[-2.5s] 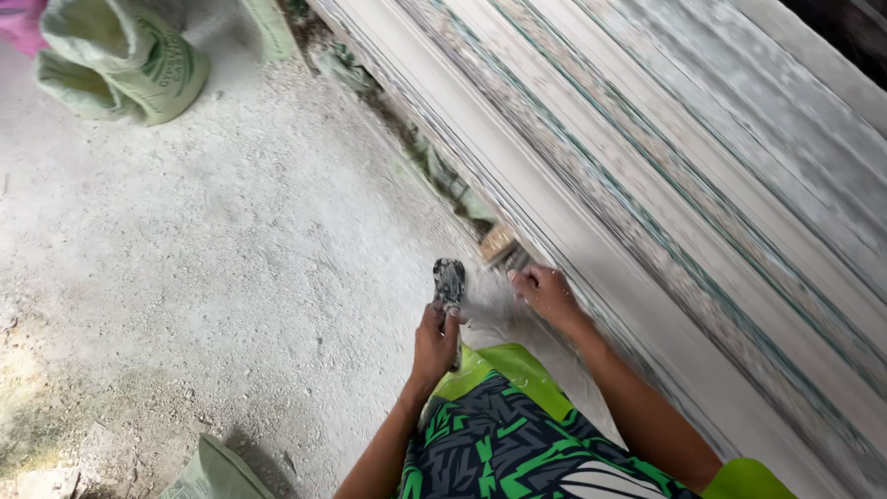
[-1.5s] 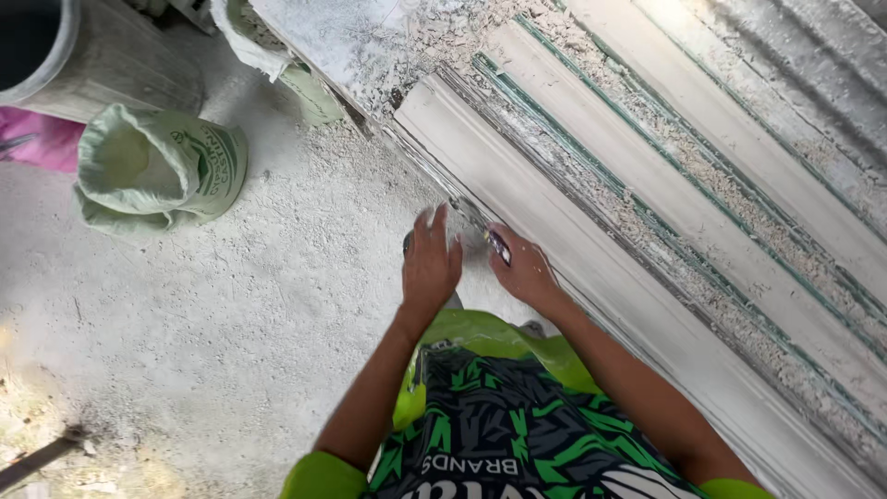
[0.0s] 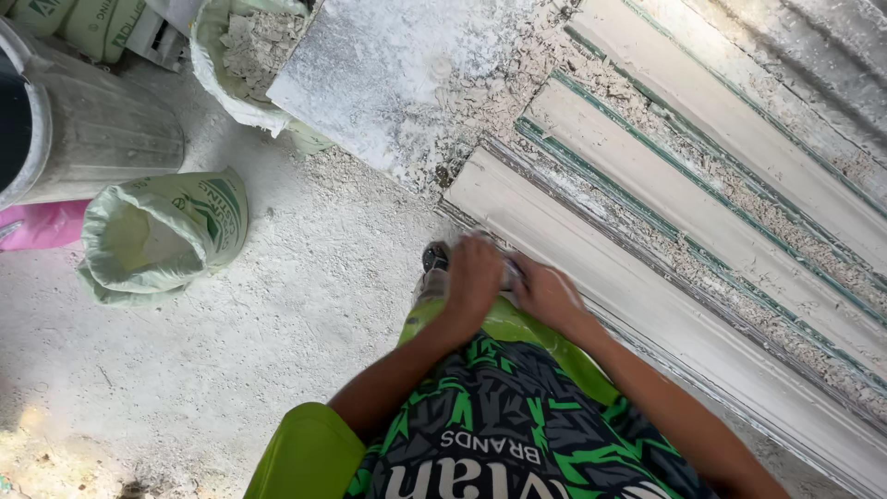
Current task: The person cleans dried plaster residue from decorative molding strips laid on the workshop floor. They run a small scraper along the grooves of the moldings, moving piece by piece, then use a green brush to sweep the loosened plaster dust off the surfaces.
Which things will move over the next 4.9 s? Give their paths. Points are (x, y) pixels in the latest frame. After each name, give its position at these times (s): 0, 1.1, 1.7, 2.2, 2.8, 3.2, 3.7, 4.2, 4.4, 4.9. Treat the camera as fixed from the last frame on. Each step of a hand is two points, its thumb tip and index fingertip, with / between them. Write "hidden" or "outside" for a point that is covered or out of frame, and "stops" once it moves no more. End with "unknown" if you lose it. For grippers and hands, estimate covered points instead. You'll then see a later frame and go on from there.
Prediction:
small plaster-crusted metal scraper: (504, 266) (519, 253) (462, 264) (478, 229) (467, 216) (483, 223) (528, 257) (591, 305) (489, 247) (548, 296)
left hand: (475, 256)/(469, 241) (488, 276)/(492, 242) (455, 258)/(454, 255) (450, 249)/(461, 224) (450, 213)/(469, 211) (462, 216)/(478, 215) (509, 250)/(521, 246) (566, 296)/(585, 298) (470, 225)/(490, 230) (515, 269)/(543, 280)
right hand: (510, 277)/(502, 250) (530, 265)/(523, 251) (464, 243)/(462, 236) (530, 322)/(524, 315) (584, 329)/(579, 313) (583, 332)/(582, 317) (591, 335)/(586, 321) (583, 334)/(584, 325) (580, 335)/(575, 320) (590, 346)/(572, 319)

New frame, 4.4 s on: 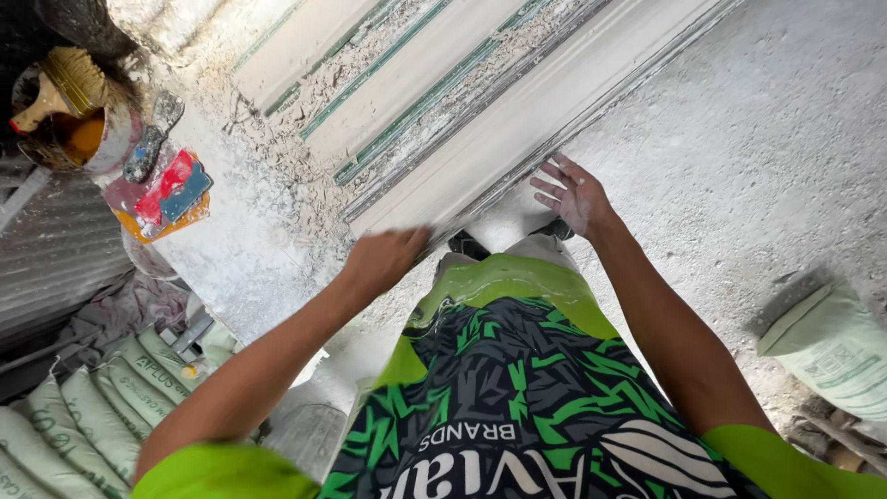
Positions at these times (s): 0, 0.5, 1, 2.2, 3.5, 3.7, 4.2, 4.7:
small plaster-crusted metal scraper: (437, 236) (507, 188) (565, 141) (611, 65) (566, 127) (620, 78) (624, 73) (595, 111)
left hand: (410, 249)/(421, 230) (468, 214)/(489, 189) (533, 162)/(536, 154) (593, 84)/(586, 80) (521, 160)/(547, 132) (591, 94)/(602, 79) (603, 86)/(603, 81) (572, 143)/(579, 117)
right hand: (565, 160)/(555, 152) (580, 153)/(553, 156) (591, 152)/(542, 157) (631, 84)/(590, 97) (642, 81)/(629, 67) (640, 84)/(620, 83) (659, 90)/(646, 82) (738, 10)/(688, 23)

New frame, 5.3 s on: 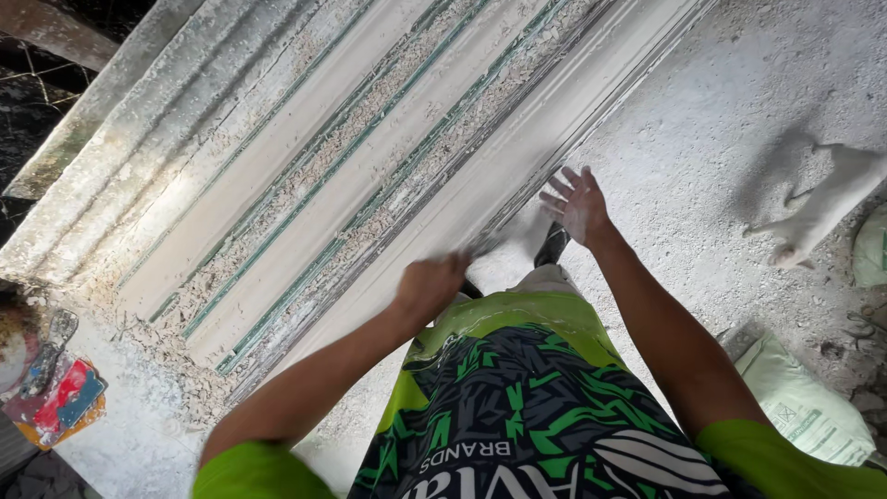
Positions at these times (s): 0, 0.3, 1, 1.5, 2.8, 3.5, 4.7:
small plaster-crusted metal scraper: (478, 248) (486, 234) (455, 239) (476, 217) (564, 132) (550, 143) (555, 149)
left hand: (448, 274)/(465, 246) (462, 259)/(479, 232) (446, 259)/(447, 237) (465, 234)/(465, 217) (554, 144)/(552, 139) (543, 156)/(540, 143) (526, 179)/(542, 155)
right hand: (587, 158)/(558, 161) (600, 128)/(560, 143) (579, 119)/(617, 87) (581, 127)/(585, 115) (599, 122)/(571, 131) (643, 104)/(631, 107) (699, 24)/(653, 50)

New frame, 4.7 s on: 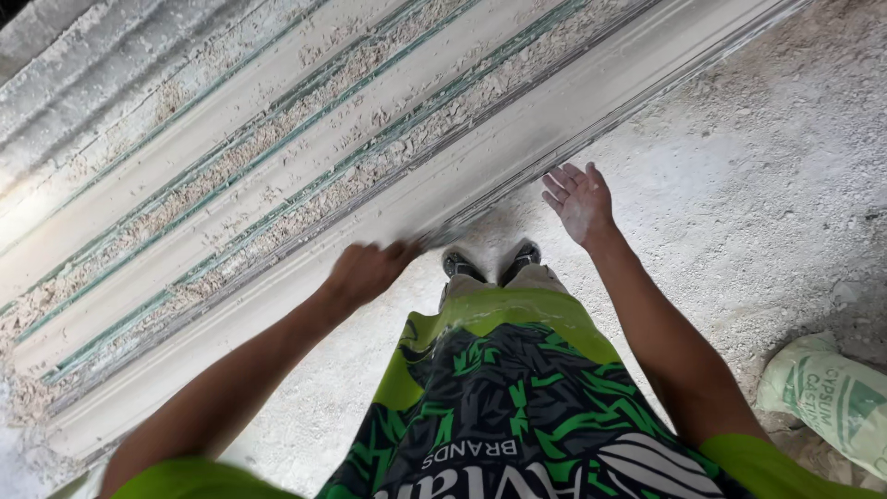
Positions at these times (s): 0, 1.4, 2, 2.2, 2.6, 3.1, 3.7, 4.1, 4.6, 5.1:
small plaster-crusted metal scraper: (430, 240) (455, 226) (637, 106) (523, 172) (572, 149) (494, 183) (569, 138) (690, 63) (686, 66) (597, 116)
left hand: (392, 263)/(414, 244) (432, 239)/(447, 227) (606, 126)/(603, 126) (496, 188)/(511, 171) (551, 175)/(548, 166) (482, 191)/(470, 191) (558, 150)/(562, 131) (682, 66)/(684, 61) (667, 85)/(651, 85) (576, 141)/(583, 120)
right hand: (592, 155)/(561, 159) (616, 145)/(585, 147) (625, 136)/(570, 151) (707, 85)/(662, 92) (709, 70)/(655, 82) (710, 59)/(661, 84) (718, 54)/(677, 68) (736, 47)/(679, 61) (741, 52)/(680, 76) outside/(758, 24)

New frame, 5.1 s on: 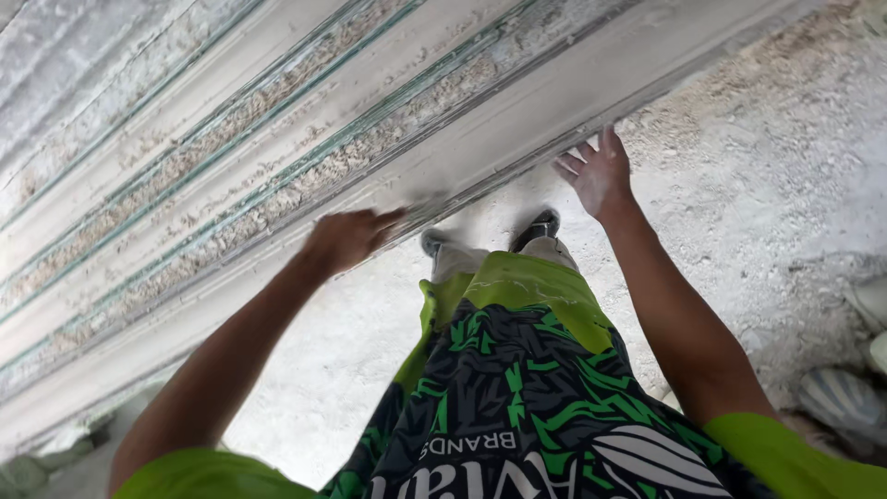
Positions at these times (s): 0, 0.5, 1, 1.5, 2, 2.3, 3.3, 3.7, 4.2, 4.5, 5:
small plaster-crusted metal scraper: (419, 209) (500, 166) (356, 271) (457, 200) (564, 150) (482, 194) (515, 175) (581, 137) (658, 94) (687, 83) (695, 77)
left hand: (392, 235)/(406, 212) (475, 185)/(484, 162) (328, 281)/(345, 268) (427, 220)/(442, 204) (530, 169)/(535, 162) (447, 214)/(471, 196) (482, 190)/(506, 171) (527, 167)/(546, 146) (624, 120)/(631, 109) (626, 117)/(640, 95) (661, 98)/(667, 84)
right hand: (613, 114)/(597, 117) (616, 106)/(604, 116) (590, 137)/(580, 136) (614, 133)/(579, 130) (609, 140)/(569, 129) (640, 136)/(606, 127) (737, 57)/(690, 61) (761, 47)/(689, 52) (772, 43)/(694, 40) (773, 42)/(691, 41) (777, 49)/(695, 44)

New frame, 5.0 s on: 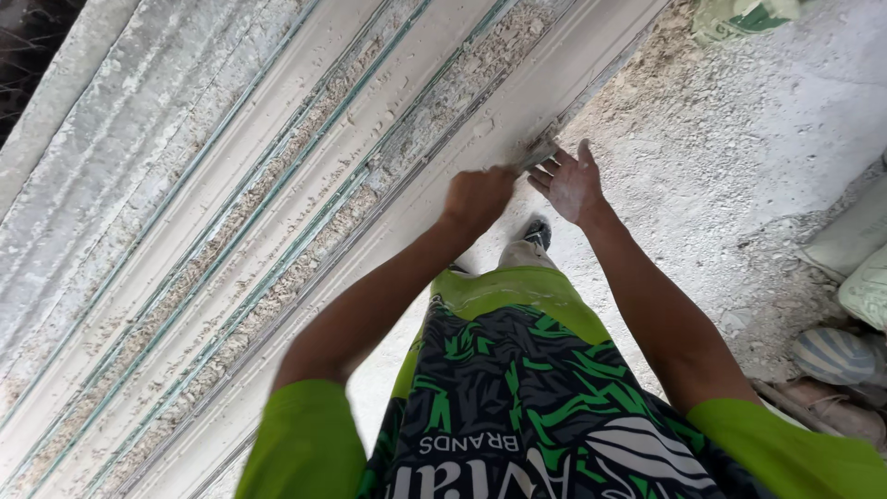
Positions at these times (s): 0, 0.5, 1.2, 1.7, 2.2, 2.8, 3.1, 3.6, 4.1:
small plaster-crusted metal scraper: (534, 155) (422, 256) (539, 136) (541, 140) (523, 158) (555, 131) (612, 70) outside (508, 175)
left hand: (514, 178)/(516, 165) (411, 269)/(413, 249) (522, 170)/(531, 142) (514, 181)/(531, 147) (512, 190)/(516, 162) (532, 176)/(538, 145) (591, 120)/(604, 82) outside (515, 214)/(492, 189)
right hand: (583, 122)/(528, 127) (520, 148)/(531, 130) (519, 178)/(511, 172) (543, 165)/(538, 176) (593, 108)/(578, 109) (596, 90)/(582, 95) (640, 68)/(615, 71) (712, 82)/(685, 87) (592, 169)/(580, 176)

